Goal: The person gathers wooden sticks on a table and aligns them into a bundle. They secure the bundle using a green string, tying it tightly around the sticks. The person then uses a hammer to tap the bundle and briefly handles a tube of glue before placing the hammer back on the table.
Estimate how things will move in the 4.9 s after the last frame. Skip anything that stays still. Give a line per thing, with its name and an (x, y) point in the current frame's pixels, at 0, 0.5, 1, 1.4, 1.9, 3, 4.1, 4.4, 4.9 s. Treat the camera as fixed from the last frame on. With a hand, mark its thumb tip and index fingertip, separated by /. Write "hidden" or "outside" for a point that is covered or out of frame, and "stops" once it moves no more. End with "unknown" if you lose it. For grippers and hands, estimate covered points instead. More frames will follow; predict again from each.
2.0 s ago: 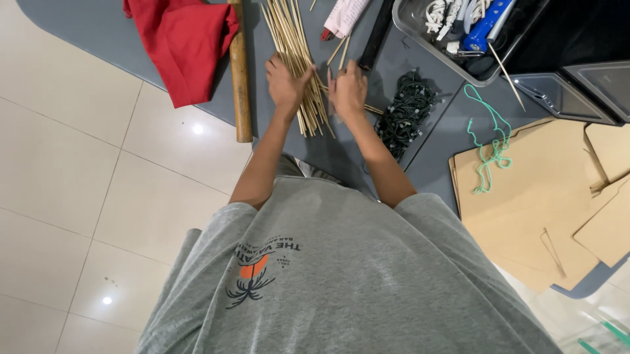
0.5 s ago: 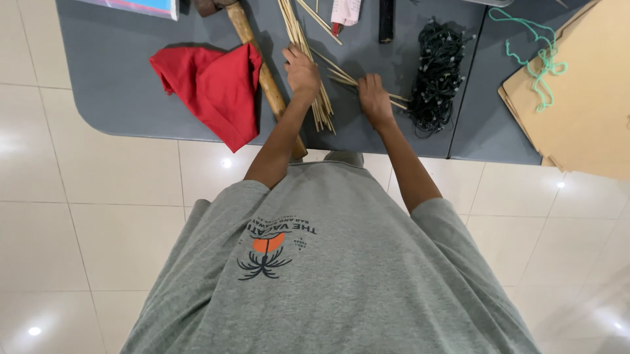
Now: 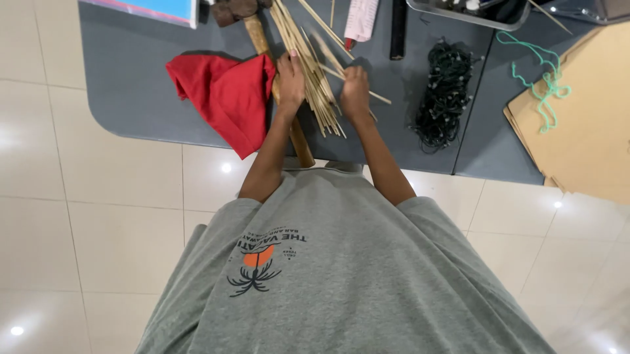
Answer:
bundle of wooden sticks: (310, 71) (306, 53) (303, 49) (302, 54) (301, 53) (323, 46) (328, 57) (330, 61) (333, 65)
left hand: (294, 54)/(289, 51) (309, 53)/(289, 50) (311, 61)/(285, 47) (307, 57)/(280, 48) (307, 64)/(309, 69) (307, 82)/(301, 83) (349, 66)/(338, 47) (351, 73)/(345, 46) (356, 80)/(351, 61)
right hand: (348, 79)/(345, 72) (330, 22)/(331, 19) (342, 25)/(341, 14) (320, 66)/(331, 55) (303, 74)/(311, 57) (323, 71)/(330, 62) (316, 63)/(324, 52) (319, 64)/(325, 53) (324, 62)/(323, 55)

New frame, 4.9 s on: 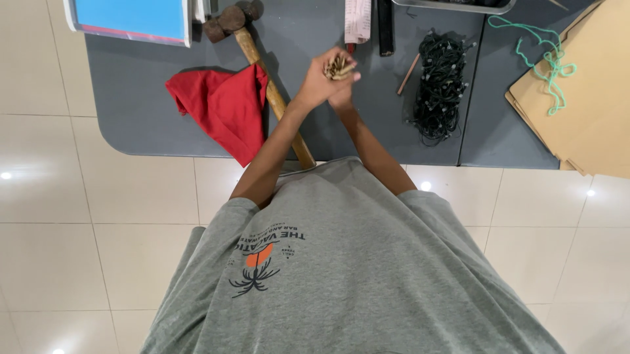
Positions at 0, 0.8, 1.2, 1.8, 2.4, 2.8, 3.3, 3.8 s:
bundle of wooden sticks: (339, 68) (332, 67) (332, 74) (334, 65) (335, 32) (344, 43) (365, 32) (337, 35)
left hand: (361, 81)/(354, 63) (353, 74)/(337, 71) (350, 80)/(337, 79) (350, 70)/(338, 68) (358, 23)/(340, 44) (359, 13)/(350, 35) (402, 39)/(389, 52) (366, 55)/(354, 64)
right hand: (331, 66)/(330, 59) (316, 79)/(320, 69) (317, 85)/(319, 76) (312, 81)/(316, 61) (328, 86)/(334, 84) (342, 95)/(346, 80) (389, 59)/(376, 54) (356, 57)/(331, 44)

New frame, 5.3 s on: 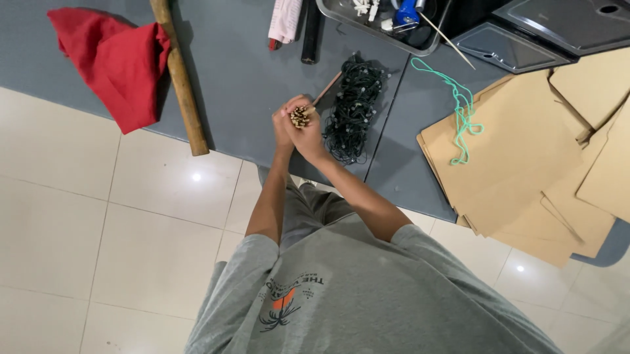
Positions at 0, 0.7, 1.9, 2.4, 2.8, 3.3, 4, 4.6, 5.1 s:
bundle of wooden sticks: (299, 117) (286, 113) (316, 79) (283, 74) (291, 78) (287, 70) (331, 90) (358, 135) (332, 148)
green string: (463, 116) (463, 116) (343, 98) (355, 108) (303, 106) (344, 120) (320, 116) (344, 136) (350, 145)
left hand: (298, 110)/(300, 103) (304, 114)/(303, 117) (338, 101)/(337, 104) (296, 99)/(291, 103) (286, 107)/(274, 97) (281, 91)/(267, 83) (315, 111)/(306, 95) (327, 126)/(336, 116) (299, 133)/(314, 125)
right hand: (281, 114)/(290, 112) (318, 138)/(333, 102) (337, 100)/(331, 89) (300, 95)/(302, 95) (315, 103)/(319, 105) (462, 179)/(466, 183) (329, 126)/(325, 127) (353, 112)/(357, 107) (430, 124)/(430, 118)

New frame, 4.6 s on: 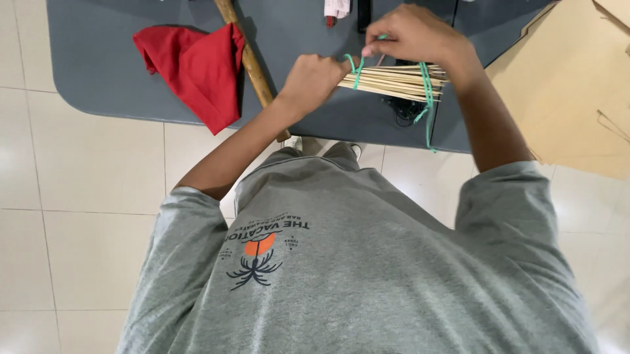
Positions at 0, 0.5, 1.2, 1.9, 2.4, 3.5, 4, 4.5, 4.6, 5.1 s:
bundle of wooden sticks: (374, 80) (348, 97) (304, 19) (253, 11) (291, 6) (332, 15) (366, 68) (352, 98) (351, 78) (315, 9)
green string: (359, 73) (366, 82) (326, 39) (308, 35) (255, 25) (298, 29) (340, 65) (322, 83) (312, 69) (288, 14)
left hand: (340, 75)/(348, 62) (312, 86)/(326, 75) (301, 43)/(286, 22) (284, 39)/(266, 36) (286, 53)/(263, 33) (282, 19)/(280, 13) (317, 41)/(316, 35) (329, 75)/(317, 64) (323, 60)/(308, 52) (271, 15)/(265, 1)
right hand: (366, 50)/(370, 46) (454, 46)/(453, 42) (371, 85)/(373, 91) (379, 103)/(381, 90) (314, 72)/(322, 9) (325, 66)/(339, 69) (372, 18)/(386, 6) (386, 1)/(388, 1) (351, 44)/(352, 41) (378, 115)/(375, 107)

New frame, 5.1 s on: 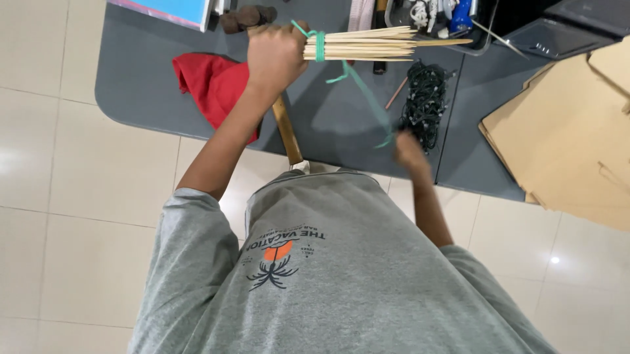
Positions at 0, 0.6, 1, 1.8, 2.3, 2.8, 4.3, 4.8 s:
bundle of wooden sticks: (345, 45) (371, 47) (365, 75) (382, 34) (412, 53) (401, 31) (402, 33) (405, 59)
green string: (321, 47) (349, 49) (355, 74) (349, 38) (375, 46) (367, 36) (381, 42) (379, 69)
left hand: (304, 46)/(301, 34) (328, 51)/(324, 49) (331, 67)/(330, 68) (329, 36)/(332, 20) (354, 45)/(343, 35) (353, 46)/(342, 34) (389, 59)/(376, 20) (366, 58)/(361, 71)
right hand: (390, 143)/(387, 135) (353, 78)/(348, 82) (372, 76)/(378, 77) (325, 141)/(323, 150) (353, 65)/(372, 32) (366, 60)/(366, 50) (390, 73)/(399, 79) (382, 90)/(391, 84)

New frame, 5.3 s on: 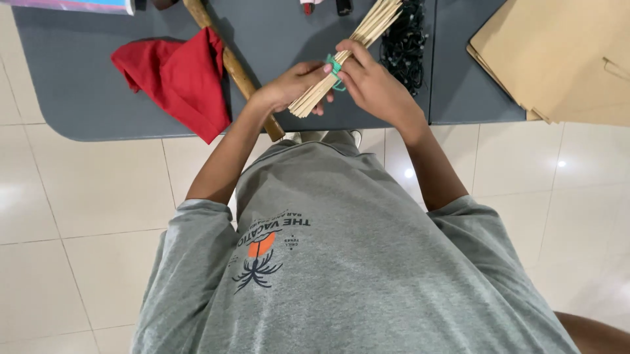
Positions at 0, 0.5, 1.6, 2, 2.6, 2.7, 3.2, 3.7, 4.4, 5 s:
bundle of wooden sticks: (346, 57) (358, 59) (338, 74) (341, 69) (333, 24) (331, 24) (329, 15) outside (345, 25) (327, 4)
green string: (335, 69) (341, 72) (328, 70) (324, 45) (323, 27) (322, 26) (315, 10) outside (332, 18) (313, 9)
left hand: (329, 66)/(336, 77) (333, 61)/(342, 63) (327, 56)/(319, 55) (327, 64)/(320, 54) outside outside outside outside outside outside
right hand: (340, 76)/(339, 65) (349, 88)/(350, 77) (333, 90)/(333, 78) (334, 76)/(334, 69) (320, 19)/(325, 10) (319, 17)/(324, 10) outside outside outside (309, 68)/(312, 69)

